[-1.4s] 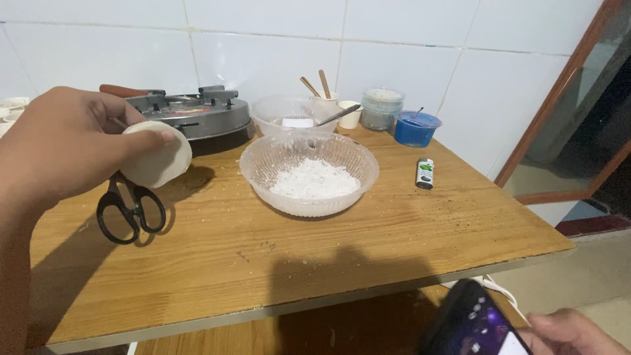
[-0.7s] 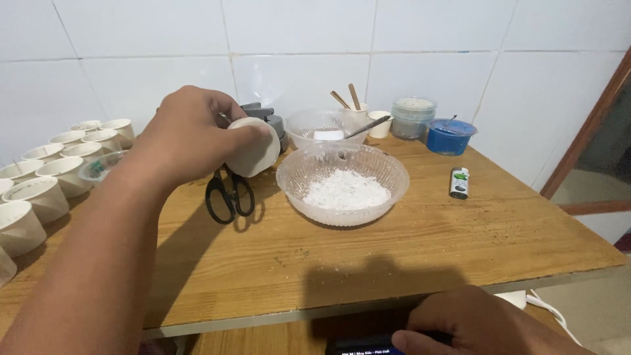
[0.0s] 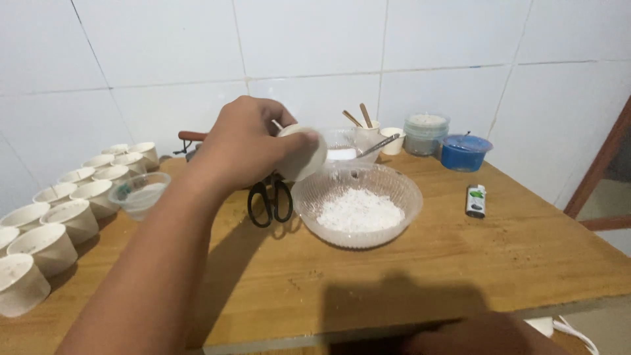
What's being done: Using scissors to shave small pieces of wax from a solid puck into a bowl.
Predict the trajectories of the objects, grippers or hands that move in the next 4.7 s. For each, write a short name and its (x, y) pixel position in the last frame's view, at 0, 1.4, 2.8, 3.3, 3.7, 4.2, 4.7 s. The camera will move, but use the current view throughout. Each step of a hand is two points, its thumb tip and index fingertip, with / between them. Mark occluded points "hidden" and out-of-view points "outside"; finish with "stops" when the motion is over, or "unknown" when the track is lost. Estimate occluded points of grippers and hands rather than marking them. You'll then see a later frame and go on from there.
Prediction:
round white wax puck: (301, 152) (315, 108) (331, 88) (346, 109) (342, 108) (338, 106) (332, 103)
black-handled scissors: (269, 190) (368, 121) (384, 106) (386, 123) (385, 127) (383, 135) (380, 140)
left hand: (315, 134)/(295, 147) (304, 94)/(299, 100) (334, 76)/(334, 66) (346, 93)/(324, 90) (344, 89)/(331, 84) (338, 91)/(342, 99) (333, 90)/(338, 95)
right hand: (423, 334)/(455, 351) (376, 143)/(367, 101) (377, 132)/(345, 118) (378, 150)/(354, 143) (377, 155)/(353, 143) (371, 163)/(351, 159) (365, 165)/(347, 138)

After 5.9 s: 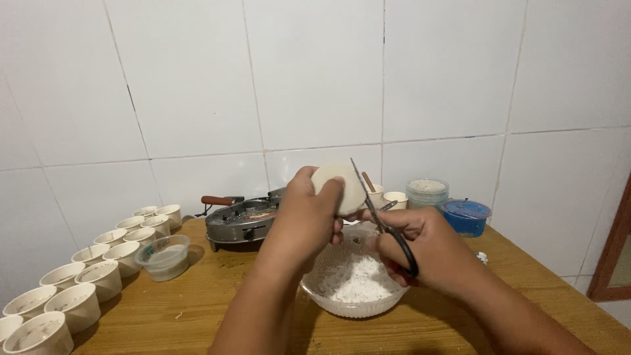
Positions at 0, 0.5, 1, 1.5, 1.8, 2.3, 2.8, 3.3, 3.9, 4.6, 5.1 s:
round white wax puck: (338, 189) (332, 188) (335, 185) (315, 173) (345, 168) (346, 182) (347, 169) (346, 175) (347, 173) (330, 172) (343, 186)
black-handled scissors: (376, 217) (372, 218) (377, 217) (377, 221) (373, 220) (375, 217) (373, 214) (370, 217) (374, 209) (387, 196) (380, 199)
left hand: (338, 180)/(316, 167) (329, 176)/(315, 173) (327, 176)/(335, 185) (318, 168)/(305, 152) (343, 180)/(343, 155) (343, 190)/(345, 164) (349, 181)/(349, 155) (343, 178)/(342, 157) (344, 181)/(346, 154) (320, 161)/(323, 154) (340, 173)/(340, 176)
right hand: (367, 240)/(348, 219) (368, 244)/(349, 221) (368, 242)/(357, 205) (372, 233)/(361, 234) (384, 207)/(356, 233) (388, 207)/(357, 230) (380, 215)/(349, 229) (379, 215)/(356, 226) (379, 207)/(360, 214) (372, 226)/(369, 180) (382, 232)/(371, 188)

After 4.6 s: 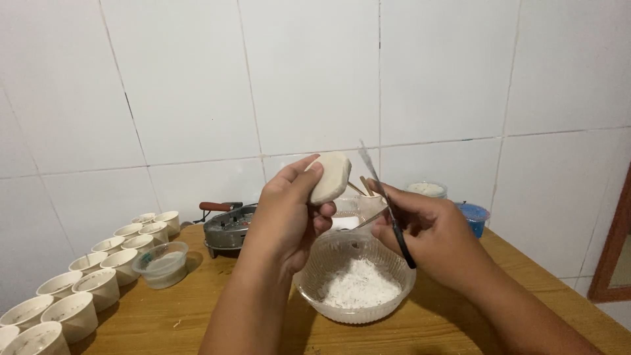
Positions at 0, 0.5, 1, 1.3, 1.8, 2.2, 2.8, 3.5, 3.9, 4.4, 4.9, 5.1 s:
round white wax puck: (328, 177) (342, 192) (335, 191) stops
black-handled scissors: (386, 201) (379, 205) (375, 211) (372, 211) (372, 215) (373, 214) (371, 216) (371, 218) (371, 218) (378, 219) stops
left hand: (319, 168)/(322, 160) (338, 179)/(339, 182) (331, 183)/(335, 192) (330, 183)/(331, 186) (324, 184)/(322, 187) (328, 182)/(326, 184) (326, 182)/(325, 188) (326, 185)/(326, 189) (328, 183)/(329, 190) (333, 186)/(334, 193) (329, 184)/(330, 193) (328, 183)/(329, 188)
right hand: (372, 232)/(368, 186) (382, 237)/(370, 194) (370, 242)/(369, 208) (374, 249)/(358, 211) (361, 249)/(354, 219) (371, 249)/(371, 240) (365, 245)/(359, 219) (372, 246)/(379, 243) (363, 247)/(362, 229) (377, 241)/(375, 232) (369, 243)/(368, 231) (365, 248)/(363, 236)

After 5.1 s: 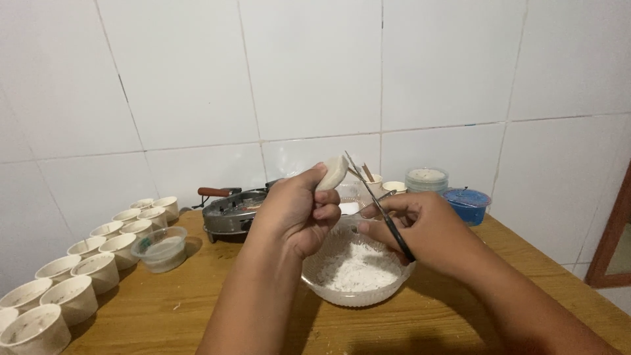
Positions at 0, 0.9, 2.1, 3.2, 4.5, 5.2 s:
round white wax puck: (332, 174) (328, 175) (324, 180) (350, 163) (335, 175) (330, 176)
left hand: (328, 167)/(329, 172) (325, 169)/(325, 159) (325, 191)/(316, 161) (337, 171)/(348, 143) (329, 165)/(328, 170) (326, 166)/(324, 171)
right hand: (365, 232)/(363, 220) (370, 230)/(377, 233) (376, 223)/(378, 229) (386, 195)/(357, 223) (367, 233)/(387, 234) (366, 230)/(387, 234)

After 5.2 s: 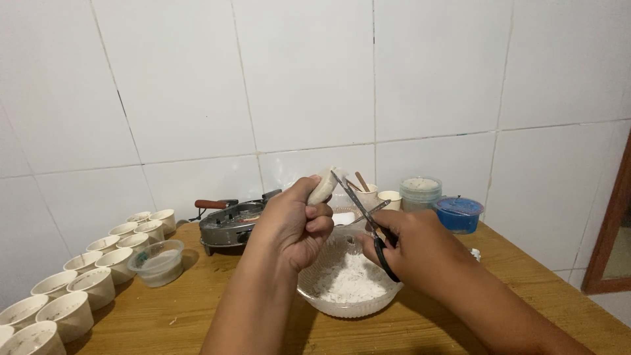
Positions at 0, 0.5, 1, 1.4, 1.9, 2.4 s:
round white wax puck: (323, 187) (329, 187) (334, 170) (339, 168) (310, 184) (283, 178)
black-handled scissors: (367, 215) (376, 217) (368, 213) (373, 211) (369, 210) (384, 216)
left hand: (319, 178)/(318, 183) (324, 178)/(322, 176) (332, 174)/(341, 148) (338, 178)/(343, 152) (309, 184)/(312, 161) (288, 183)/(278, 156)
right hand: (360, 241)/(380, 244) (368, 238)/(376, 240) (379, 205)/(359, 240) (384, 201)/(358, 227) (374, 205)/(348, 225) (376, 245)/(400, 248)

